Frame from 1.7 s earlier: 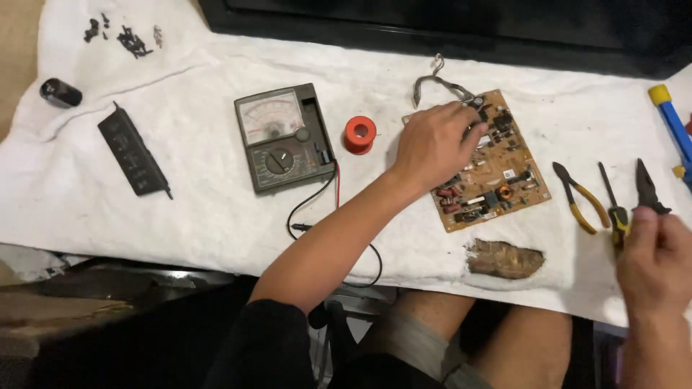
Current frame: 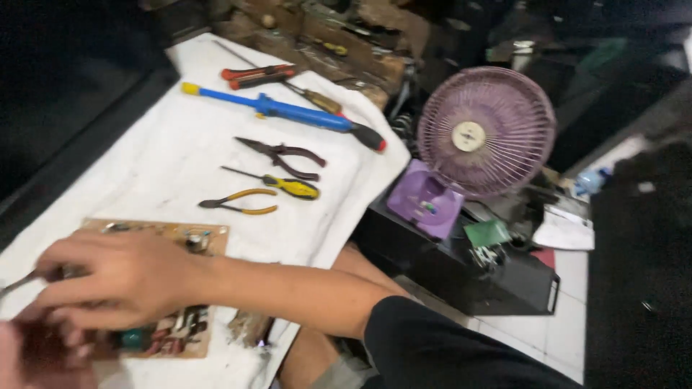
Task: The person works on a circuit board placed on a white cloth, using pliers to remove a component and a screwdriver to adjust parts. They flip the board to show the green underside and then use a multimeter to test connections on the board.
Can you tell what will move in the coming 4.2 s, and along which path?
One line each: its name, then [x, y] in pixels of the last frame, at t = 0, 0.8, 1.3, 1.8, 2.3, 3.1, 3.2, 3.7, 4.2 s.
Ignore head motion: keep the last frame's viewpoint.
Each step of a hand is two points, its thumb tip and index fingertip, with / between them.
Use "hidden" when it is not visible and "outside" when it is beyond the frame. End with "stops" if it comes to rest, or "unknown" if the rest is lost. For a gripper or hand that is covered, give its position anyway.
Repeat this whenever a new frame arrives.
yellow and black screwdriver: [275, 183] [275, 183] [257, 175] [162, 281] [145, 289] [169, 271] [188, 260] [204, 262] [205, 262]
right hand: [56, 319]/[30, 315] [219, 192]/[209, 180] [259, 186]/[248, 181] [155, 301]/[135, 281] [141, 304]/[117, 289] [171, 286]/[146, 270] [192, 274]/[168, 258] [206, 270]/[191, 259] [207, 269]/[191, 258]

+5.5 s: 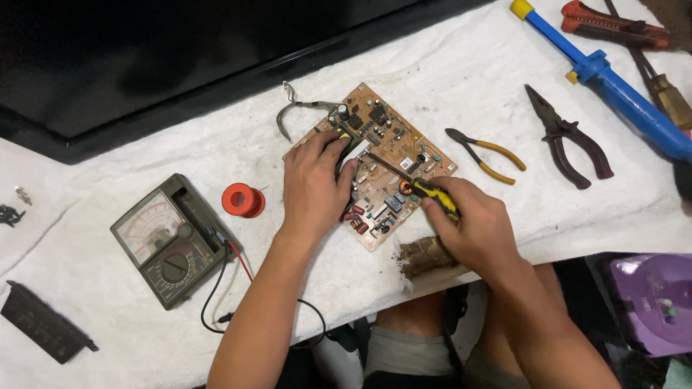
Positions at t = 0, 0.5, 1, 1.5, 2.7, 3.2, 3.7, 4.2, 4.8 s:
right hand: [427, 197]/[431, 181] [424, 207]/[435, 190] [418, 207]/[426, 188] [427, 204]/[428, 189] [444, 216]/[465, 194] [453, 202]/[462, 195] [453, 209]/[473, 192] [454, 207]/[472, 201] [455, 206]/[463, 194]

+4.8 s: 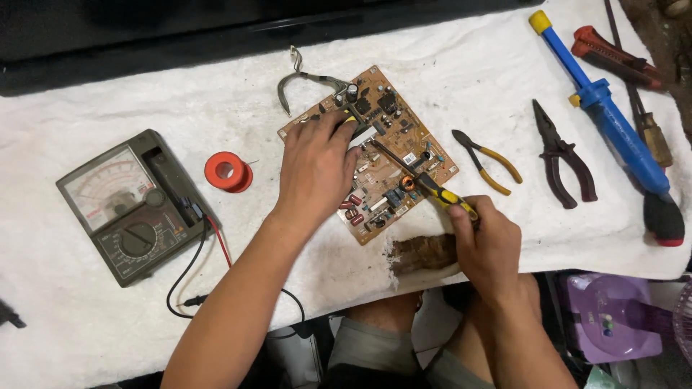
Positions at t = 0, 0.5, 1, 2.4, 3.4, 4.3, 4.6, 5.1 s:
left hand: [357, 150]/[356, 126] [351, 142]/[347, 120] [307, 115]/[299, 109] [316, 112]/[312, 142] [321, 114]/[310, 148] [349, 153]/[344, 143] stops
right hand: [455, 208]/[464, 198] [457, 209]/[479, 185] [454, 207]/[470, 194] [460, 201]/[466, 194] [453, 206]/[472, 191] [461, 202]/[475, 192] [454, 205]/[473, 190] [454, 202]/[472, 178]

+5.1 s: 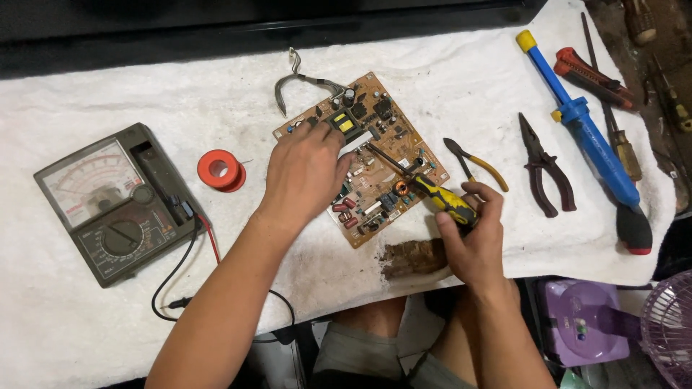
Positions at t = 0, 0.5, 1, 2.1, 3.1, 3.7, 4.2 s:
yellow and black screwdriver: [424, 185] [423, 186] [419, 195] [416, 192] [413, 198] stops
right hand: [446, 212]/[463, 189] [446, 210]/[458, 198] [433, 221]/[446, 199] [430, 218]/[444, 196] [431, 226]/[454, 218] [439, 228]/[447, 213] [423, 237]/[447, 217]

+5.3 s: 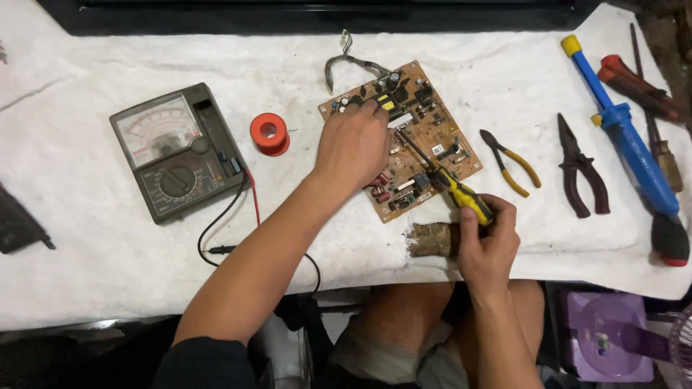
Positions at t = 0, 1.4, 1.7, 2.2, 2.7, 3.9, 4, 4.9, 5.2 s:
yellow and black screwdriver: [444, 177] [442, 177] [444, 178] [445, 178] [442, 181] [444, 177] [443, 179] [482, 212] [452, 178]
left hand: [389, 135]/[381, 125] [388, 132]/[381, 127] [386, 132]/[381, 125] [388, 132]/[381, 126] [386, 127]/[380, 125] [385, 128]/[381, 128] [384, 127]/[381, 127] [503, 211]/[512, 186] [562, 302]/[588, 284]
right hand: [471, 208]/[485, 197] [468, 208]/[479, 197] [474, 209]/[480, 201] [463, 211]/[490, 194] [468, 208]/[472, 200] [466, 211]/[489, 196] [472, 209]/[481, 198] [459, 209]/[483, 196] [473, 205]/[497, 189]

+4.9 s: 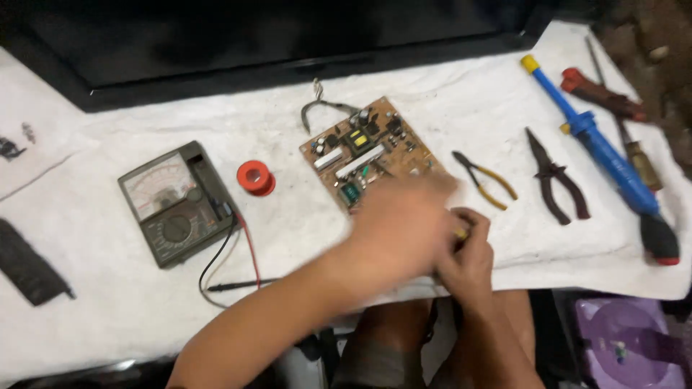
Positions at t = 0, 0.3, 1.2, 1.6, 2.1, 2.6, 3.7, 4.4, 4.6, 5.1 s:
brown circuit board: [373, 168] [373, 168] [373, 168] [373, 168] [373, 168] [373, 168] [373, 168] [373, 168] [373, 168] [405, 171]
yellow and black screwdriver: [458, 229] [425, 200] [418, 199] [425, 202] [423, 201] [452, 202] [486, 161] stops
left hand: [456, 230]/[465, 206] [518, 312]/[543, 293] [327, 129]/[326, 124] [299, 128]/[303, 124] [306, 132]/[308, 128] [324, 137]/[321, 128] [335, 179]/[341, 163] [341, 174]/[346, 162] [346, 157]/[349, 145] [291, 106]/[318, 82]
right hand: [437, 229]/[459, 213] [448, 223]/[468, 207] [447, 225]/[463, 205] [443, 227]/[461, 212] [444, 229]/[458, 208] [453, 224]/[467, 201] [376, 225]/[389, 179] [369, 232]/[380, 194] [379, 232]/[390, 195] [477, 211]/[468, 180]

